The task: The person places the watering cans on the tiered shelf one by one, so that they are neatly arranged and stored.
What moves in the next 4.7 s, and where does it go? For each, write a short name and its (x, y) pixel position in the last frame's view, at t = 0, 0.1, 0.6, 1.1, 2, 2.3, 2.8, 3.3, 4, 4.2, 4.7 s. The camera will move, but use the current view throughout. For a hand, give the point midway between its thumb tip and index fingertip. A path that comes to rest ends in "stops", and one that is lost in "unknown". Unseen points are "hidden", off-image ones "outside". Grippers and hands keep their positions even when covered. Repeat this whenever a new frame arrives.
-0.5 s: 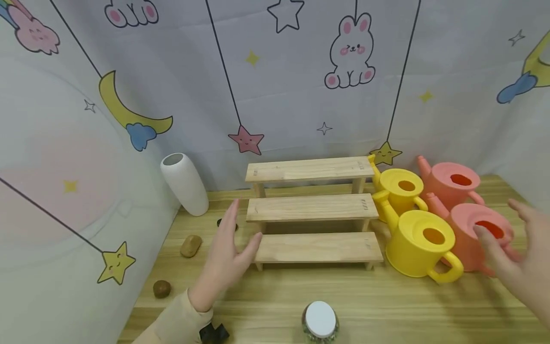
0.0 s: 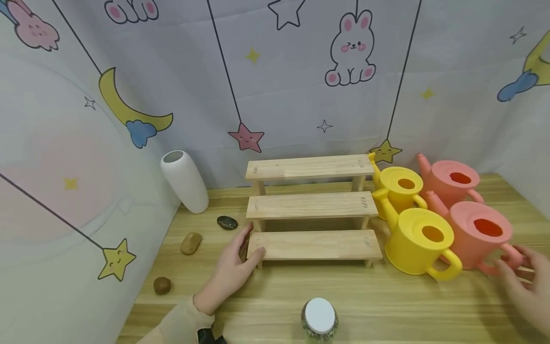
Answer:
pink watering can: (474, 234) (474, 234) (491, 228) (471, 176) (292, 154) (280, 149) (270, 145) stops
right hand: (497, 249) (495, 253) (513, 242) (488, 205) (316, 169) (302, 160) (290, 154) (299, 155) (369, 199) (403, 208) (447, 243)

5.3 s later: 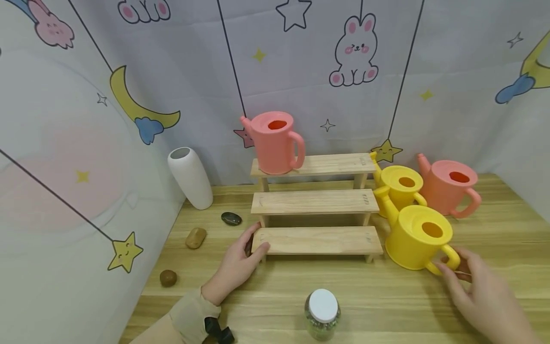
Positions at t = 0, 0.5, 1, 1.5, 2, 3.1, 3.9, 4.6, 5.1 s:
yellow watering can: (418, 237) (422, 238) (442, 227) (431, 193) (397, 167) (357, 143) (347, 137) stops
right hand: (438, 259) (445, 264) (471, 254) (462, 222) (425, 192) (380, 157) (370, 147) (426, 166) (476, 187)

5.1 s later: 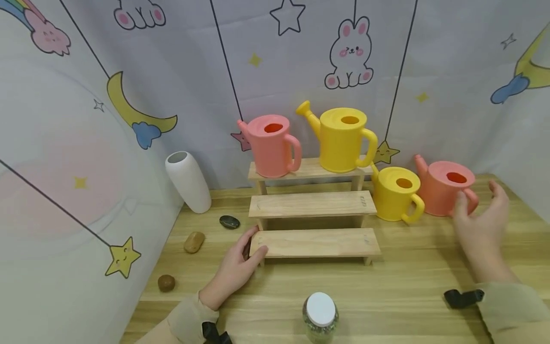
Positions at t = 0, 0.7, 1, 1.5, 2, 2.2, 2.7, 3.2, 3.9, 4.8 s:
pink watering can: (445, 188) (445, 188) (447, 187) (474, 146) (380, 162) (342, 172) (291, 190) (272, 196) (273, 192) (274, 191)
right hand: (473, 187) (460, 204) (463, 204) (474, 176) (401, 188) (368, 196) (315, 206) (295, 208) (297, 206) (325, 198)

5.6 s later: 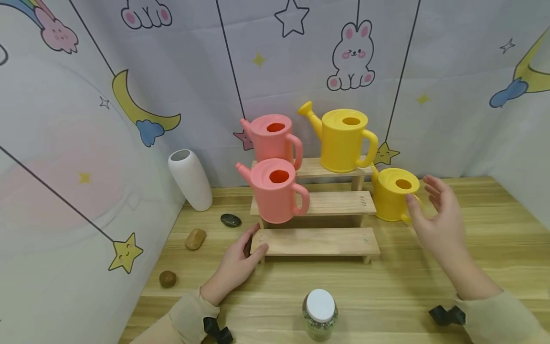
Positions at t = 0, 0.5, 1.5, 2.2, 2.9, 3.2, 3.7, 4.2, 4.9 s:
yellow watering can: (395, 195) (395, 195) (393, 194) (406, 184) (440, 150) (423, 152) (376, 175) (358, 187) (347, 188)
right hand: (413, 186) (421, 199) (410, 212) (427, 205) (467, 185) (457, 193) (410, 209) (386, 211) (374, 209)

